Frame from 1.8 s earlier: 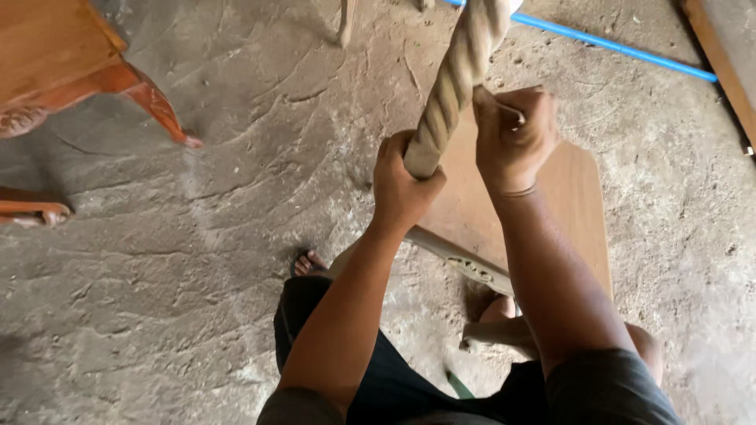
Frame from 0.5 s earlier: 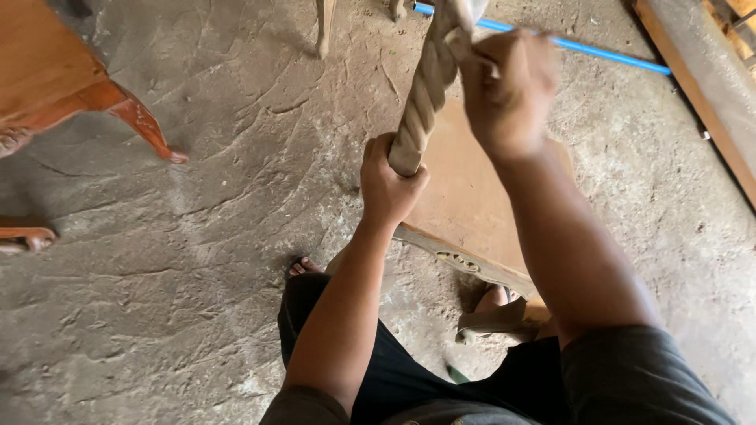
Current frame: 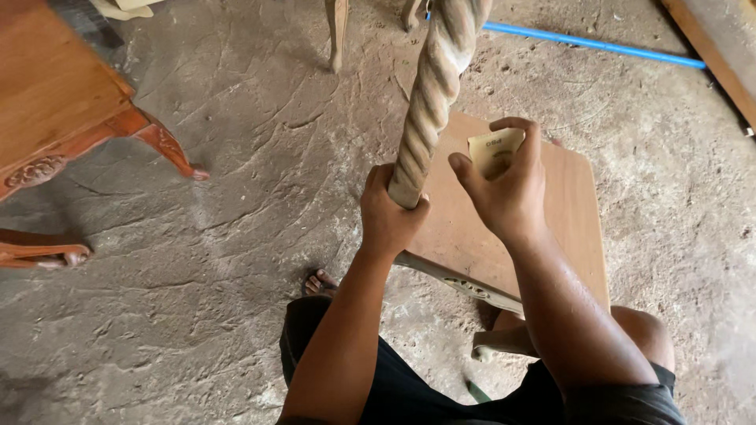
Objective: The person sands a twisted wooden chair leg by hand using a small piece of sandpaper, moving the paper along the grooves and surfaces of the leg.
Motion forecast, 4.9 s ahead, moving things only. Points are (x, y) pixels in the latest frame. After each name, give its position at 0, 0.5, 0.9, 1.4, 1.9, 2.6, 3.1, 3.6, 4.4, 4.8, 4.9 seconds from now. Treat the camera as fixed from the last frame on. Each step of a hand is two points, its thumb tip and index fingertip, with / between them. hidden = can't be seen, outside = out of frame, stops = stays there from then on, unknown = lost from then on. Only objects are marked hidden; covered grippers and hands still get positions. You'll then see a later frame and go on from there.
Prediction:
small folded piece of sandpaper: (495, 151) (483, 151) (489, 138) (463, 96) (461, 104) (468, 116) (459, 78) (423, 35) (455, 73) (476, 122) (450, 133)
left hand: (420, 197)/(402, 171) (418, 195)/(400, 172) (419, 195)/(400, 171) (416, 191)/(399, 168) (415, 191)/(396, 166) (415, 191)/(394, 168) (412, 190)/(397, 167) (417, 188)/(398, 165) (416, 188)/(395, 158) (419, 187)/(396, 161) (418, 190)/(395, 164)
right hand: (454, 162)/(501, 126) (481, 154)/(479, 141) (487, 137)/(484, 130) (458, 86)/(466, 89) (458, 93)/(466, 99) (463, 103)/(469, 104) (438, 60)/(470, 74) (428, 39)/(455, 69) (449, 71)/(462, 84) (484, 114)/(496, 118) (445, 120)/(467, 122)

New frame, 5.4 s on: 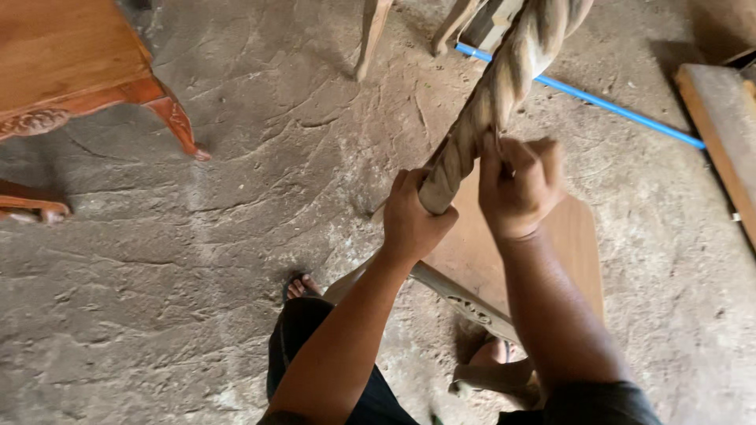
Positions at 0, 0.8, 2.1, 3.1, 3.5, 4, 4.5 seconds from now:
small folded piece of sandpaper: (499, 144) (536, 110) (547, 32) (524, 81) (540, 93) (533, 39) (526, 106)
right hand: (487, 117)/(502, 122) (533, 98)/(548, 105) (549, 45)/(543, 47) (507, 68)/(522, 73) (523, 68)/(553, 88) (513, 63)/(551, 80) (515, 70)/(542, 98)

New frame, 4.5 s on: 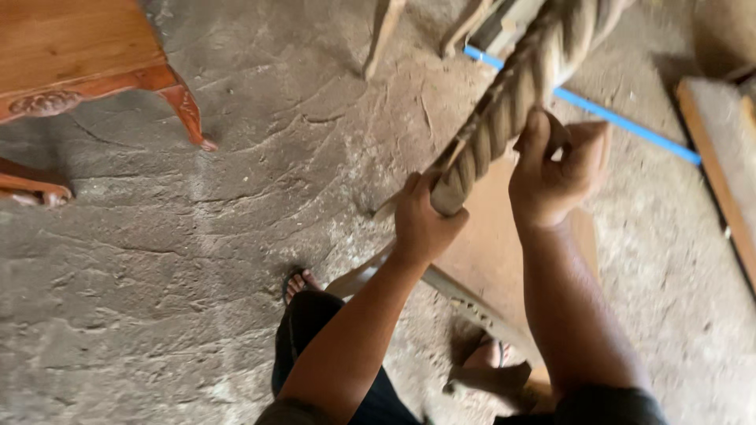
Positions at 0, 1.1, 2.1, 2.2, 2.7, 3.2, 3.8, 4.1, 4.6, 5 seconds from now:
small folded piece of sandpaper: (546, 129) (535, 128) (524, 151) (518, 127) (516, 98) (513, 140) (525, 166) (510, 160) (521, 166) (535, 163)
right hand: (538, 94)/(561, 122) (514, 92)/(543, 117) (521, 141)/(542, 157) (504, 104)/(529, 121) (507, 97)/(523, 107) (520, 138)/(539, 144) (526, 153)/(539, 159) (513, 149)/(520, 156) (524, 155)/(535, 163) (521, 151)/(533, 163)

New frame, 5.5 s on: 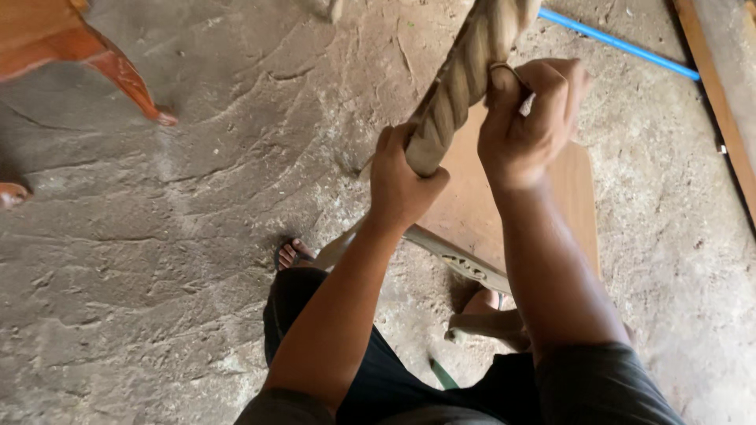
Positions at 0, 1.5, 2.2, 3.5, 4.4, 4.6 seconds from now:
small folded piece of sandpaper: (508, 78) (491, 98) (506, 93) hidden (475, 152) (473, 110)
left hand: (437, 168)/(419, 129) (433, 164)/(414, 127) (436, 159)/(414, 114) (436, 164)/(417, 123) (419, 172)/(410, 113) (416, 171)/(408, 116)
right hand: (507, 73)/(516, 87) (498, 75)/(505, 87) (511, 78)/(517, 91) (456, 82)/(456, 78) (466, 134)/(477, 142) (472, 112)/(482, 120)

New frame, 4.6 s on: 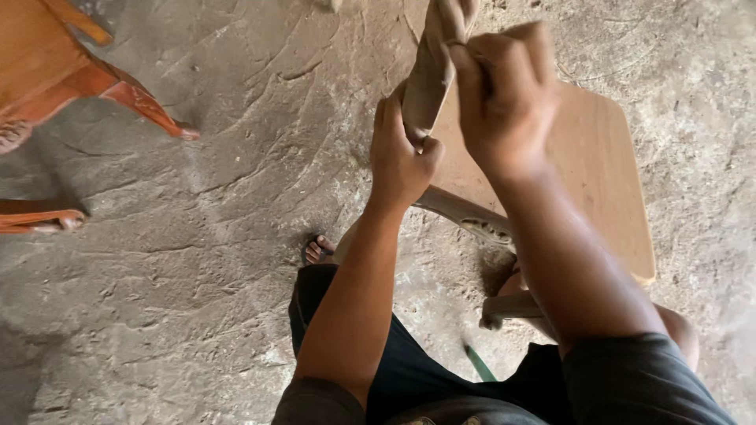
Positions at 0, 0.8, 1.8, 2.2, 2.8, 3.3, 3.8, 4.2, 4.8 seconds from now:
small folded piece of sandpaper: (467, 57) hidden (455, 81) (476, 83) (572, 267) (580, 245) (566, 244) (546, 241) (549, 229)
left hand: (425, 138)/(405, 80) (424, 133)/(401, 72) (420, 139)/(397, 84) (419, 146)/(387, 92) (423, 159)/(399, 109) (459, 144)/(424, 94) (457, 127)/(410, 86) (464, 129)/(416, 90) (452, 125)/(398, 91)
right hand: (466, 59)/(479, 66) (420, 30)/(430, 29) (431, 62)/(468, 66) (468, 64)/(489, 77) (545, 245)/(560, 252) (568, 239)/(578, 242) (556, 243)/(564, 238) (538, 243)/(543, 230) (538, 234)/(544, 215)

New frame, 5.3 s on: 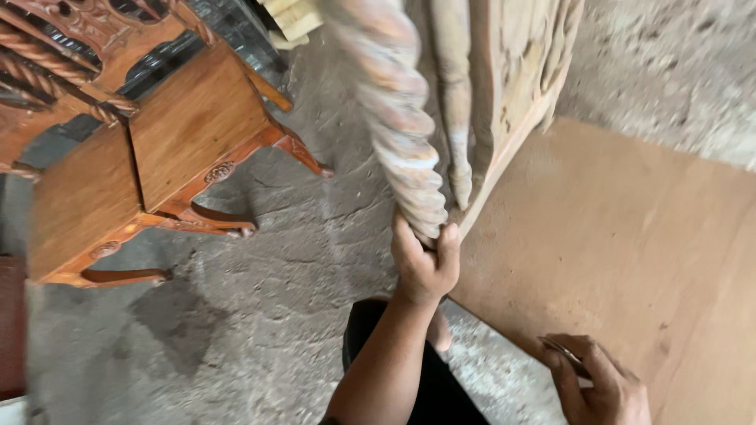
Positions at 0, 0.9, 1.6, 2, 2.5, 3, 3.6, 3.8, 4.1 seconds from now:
small folded piece of sandpaper: (563, 353) outside outside outside (464, 53) (476, 66) (468, 92) (470, 59) (486, 73)
left hand: (445, 230)/(402, 193) (484, 222)/(454, 176) (479, 221)/(452, 186) (486, 216)/(453, 178) (474, 212)/(437, 170) (470, 231)/(438, 187) (466, 220)/(433, 179) stops
right hand: (551, 348)/(553, 333) (423, 31)/outside (408, 61)/(399, 44) (434, 13)/(418, 14) (465, 33)/(461, 36) (474, 52)/(457, 43) (458, 72)/(449, 68) (470, 60)/(461, 58) (505, 83)/(500, 88)

